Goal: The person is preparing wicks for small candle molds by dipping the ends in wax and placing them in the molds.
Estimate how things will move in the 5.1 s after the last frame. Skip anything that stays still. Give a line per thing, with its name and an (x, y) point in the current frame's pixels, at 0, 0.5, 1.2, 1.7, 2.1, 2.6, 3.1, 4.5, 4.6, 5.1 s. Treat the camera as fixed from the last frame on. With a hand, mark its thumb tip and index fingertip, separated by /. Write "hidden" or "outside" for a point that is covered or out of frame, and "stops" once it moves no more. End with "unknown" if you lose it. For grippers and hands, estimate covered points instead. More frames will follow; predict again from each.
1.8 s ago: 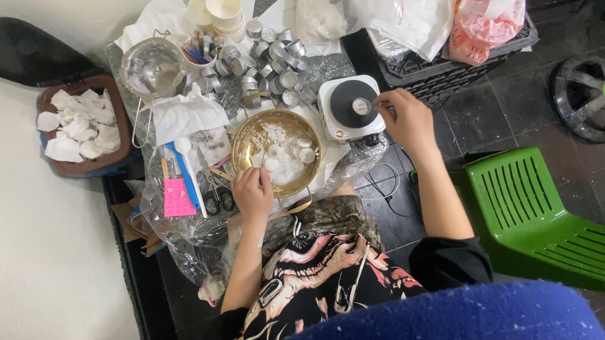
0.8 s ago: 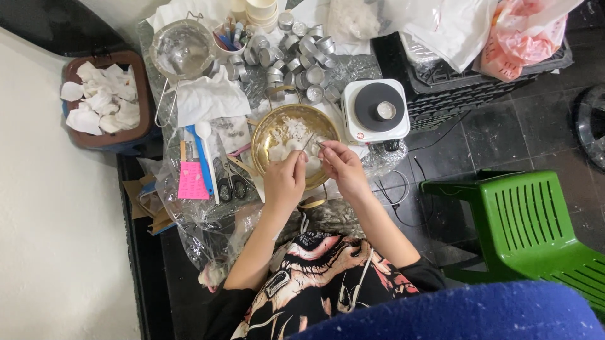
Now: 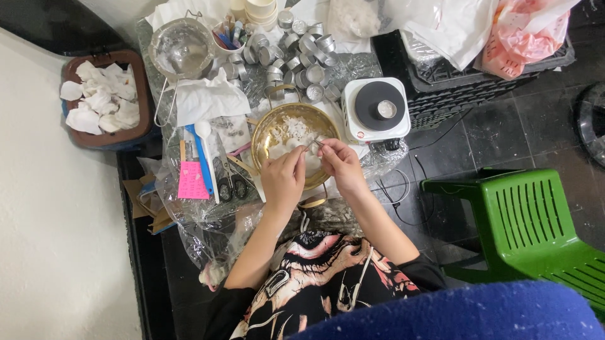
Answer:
thin metal pin: (310, 144) (292, 139) (305, 141) (302, 141) (303, 143) (303, 142) (302, 146) (304, 152) (294, 150) (303, 151)
left hand: (303, 154)/(304, 149) (289, 148)/(290, 141) (300, 154)/(301, 148) (293, 153)/(295, 145) (295, 153)/(297, 146) (293, 153)/(295, 146) (295, 156)/(296, 148) (300, 161)/(299, 157) (293, 159)/(292, 155) (297, 159)/(297, 156)

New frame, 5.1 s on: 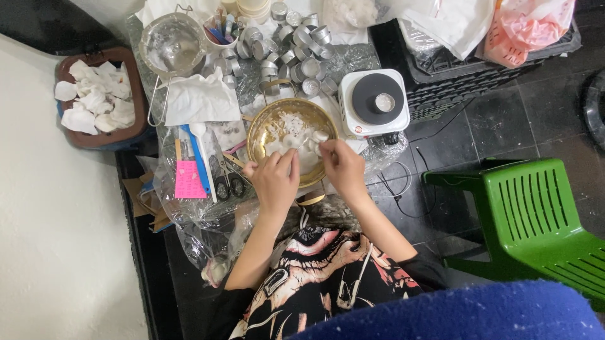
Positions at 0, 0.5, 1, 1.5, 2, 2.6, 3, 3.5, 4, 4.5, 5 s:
metal tweezers: (319, 144) (342, 142) (403, 112) (399, 112) (364, 127) (334, 143) (338, 143) (342, 143) (341, 144) (339, 145) (324, 155)
thin metal pin: (301, 147) (294, 146) (297, 146) (297, 146) (291, 145) (270, 147) (275, 145) stops
small aluminium tealight cup: (384, 102) (384, 102) (384, 102) (384, 102) (351, 117) (321, 136) (326, 133) (331, 135) (329, 136) (327, 137) (314, 148)
left hand: (295, 155)/(295, 152) (290, 156)/(289, 155) (293, 158)/(292, 155) (292, 158)/(292, 154) (288, 155)/(290, 153) (273, 156)/(280, 153) stops
right hand: (320, 152)/(322, 146) (342, 146)/(345, 135) (402, 115)/(409, 110) (395, 113)/(402, 110) (367, 127)/(370, 123) (339, 145)/(336, 149) (345, 143)/(340, 149) (349, 142)/(344, 152) (347, 144)/(342, 151) (345, 146)/(342, 155) (329, 156)/(332, 157)

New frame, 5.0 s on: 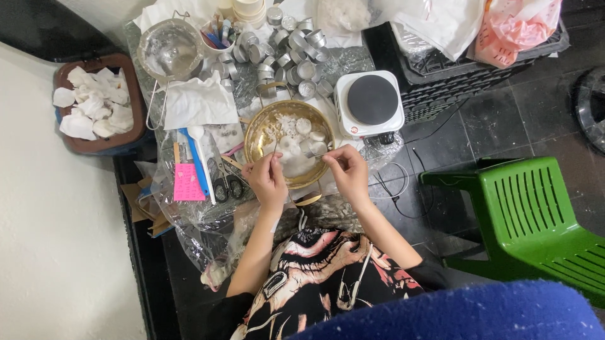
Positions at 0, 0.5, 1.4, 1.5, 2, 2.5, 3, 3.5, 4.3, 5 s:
metal tweezers: (320, 156) (322, 155) (341, 70) (343, 62) (344, 99) (345, 140) (343, 141) (343, 150) (321, 160) (325, 159)
thin metal pin: (275, 148) (278, 147) (280, 149) (281, 150) (282, 148) (280, 147) (280, 146) (281, 145) (312, 161) (301, 157)
small aluminium tealight cup: (311, 149) (310, 148) (329, 65) (334, 58) (334, 63) stops
left hand: (274, 157)/(280, 156) (277, 156)/(281, 156) (279, 157)/(282, 156) (280, 158)/(283, 158) (281, 157)/(284, 157) (278, 158)/(281, 158) (277, 156)/(281, 157) (278, 156)/(282, 158) (309, 170)/(310, 165) (296, 166)/(297, 161)
right hand: (325, 158)/(328, 158) (328, 155)/(330, 155) (339, 71)/(348, 71) (342, 61)/(348, 61) (352, 91)/(353, 86) (349, 138)/(351, 135) (348, 142)/(349, 139) (346, 152)/(347, 148) (328, 163)/(322, 163) (333, 159)/(322, 162)

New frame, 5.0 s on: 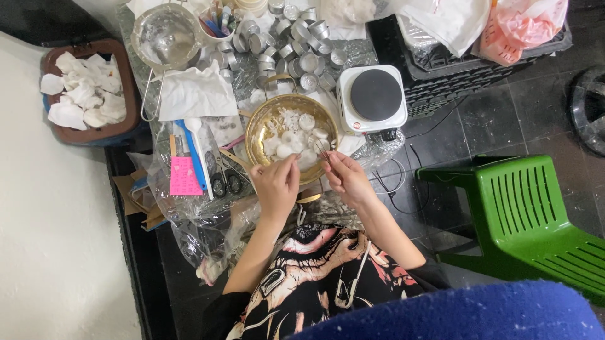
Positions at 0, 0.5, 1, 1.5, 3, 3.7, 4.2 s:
metal tweezers: (325, 156) (326, 157) (353, 136) (342, 145) (343, 147) (303, 175) (263, 165)
thin metal pin: (302, 153) (300, 149) (296, 144) (294, 146) (295, 147) (290, 165) (316, 162)
left hand: (296, 162)/(297, 157) (297, 159)/(297, 154) (290, 157)/(291, 154) (289, 157)/(291, 155) (290, 158)/(292, 156) (300, 170)/(305, 167) (258, 167)/(271, 180)
right hand: (333, 155)/(322, 158) (334, 157)/(323, 161) (357, 140)/(358, 133) (351, 147)/(349, 144) (347, 151)/(347, 143) (308, 179)/(311, 170) (322, 169)/(325, 161)

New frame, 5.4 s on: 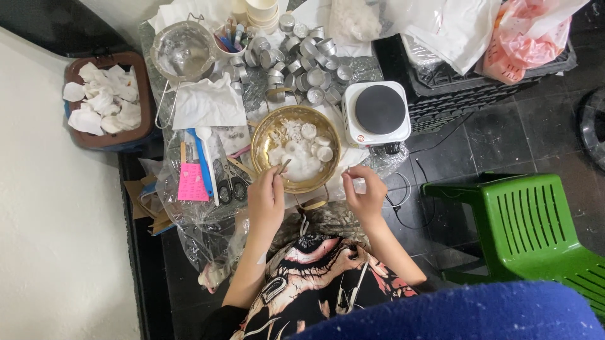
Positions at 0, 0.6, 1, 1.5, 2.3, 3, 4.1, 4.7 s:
metal tweezers: (283, 167) (270, 167) (274, 166) (234, 170) stops
thin metal pin: (344, 172) (336, 169) (330, 170) (327, 174) (273, 174) (245, 163) stops
small aluminium tealight cup: hidden hidden hidden hidden hidden hidden (276, 75) (312, 50)
left hand: (279, 176)/(278, 169) (271, 174)/(267, 165) (274, 177)/(269, 163) (240, 169)/(233, 160) (277, 186)/(272, 166) (254, 177)/(255, 170) stops
right hand: (341, 174)/(345, 171) (339, 174)/(339, 173) (337, 177)/(337, 172) (334, 181)/(332, 173) (276, 174)/(275, 171) (288, 92)/(279, 79) (277, 80)/(274, 69) (300, 59)/(304, 47)

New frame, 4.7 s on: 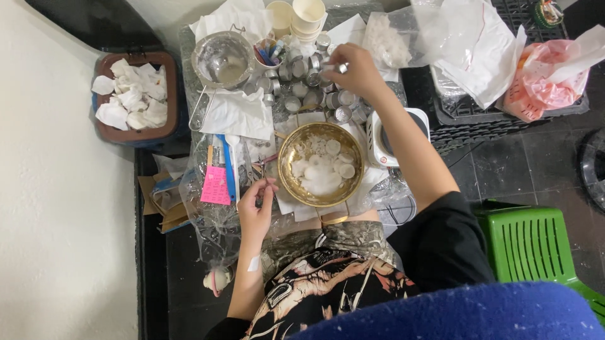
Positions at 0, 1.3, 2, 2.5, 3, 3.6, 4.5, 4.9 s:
thin metal pin: (264, 174) (285, 172) (283, 168) (280, 163) (279, 185) (281, 182) hidden hidden
small aluminium tealight cup: (340, 68) (317, 179) (317, 175) (317, 171) (323, 176) (341, 169) (331, 165) (330, 161)
left hand: (270, 187)/(272, 180) (307, 182)/(301, 180) (313, 188)/(295, 177) (312, 183)/(292, 173) (320, 185)/(300, 183) (317, 186)/(297, 191) (325, 175)/(307, 188) (316, 175)/(311, 174)
right hand: (328, 75)/(334, 64) (329, 189)/(330, 185) (331, 180)/(331, 169) (337, 176)/(340, 168) (321, 189)/(329, 163) (338, 184)/(345, 157) (331, 179)/(333, 157) (332, 174)/(332, 154)

